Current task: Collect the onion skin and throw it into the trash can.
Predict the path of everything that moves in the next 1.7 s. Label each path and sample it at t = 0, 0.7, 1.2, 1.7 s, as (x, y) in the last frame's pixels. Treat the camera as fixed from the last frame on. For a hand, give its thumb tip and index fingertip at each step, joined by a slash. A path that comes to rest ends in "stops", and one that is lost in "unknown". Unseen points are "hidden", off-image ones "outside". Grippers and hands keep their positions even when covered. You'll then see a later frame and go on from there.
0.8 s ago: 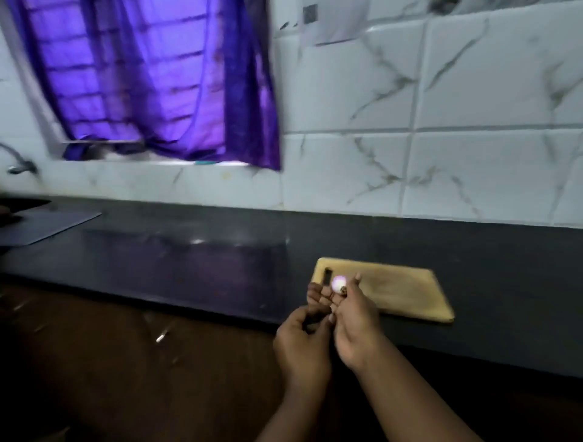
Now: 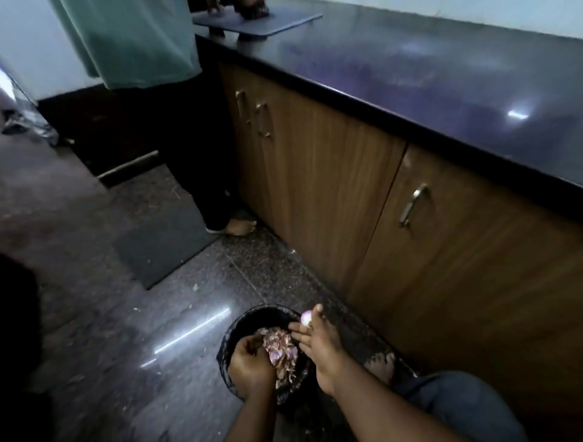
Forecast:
small peeled purple onion: (307, 319) outside outside outside
left hand: (263, 345)/(264, 342) outside outside outside
right hand: (317, 307)/(301, 315) outside outside outside

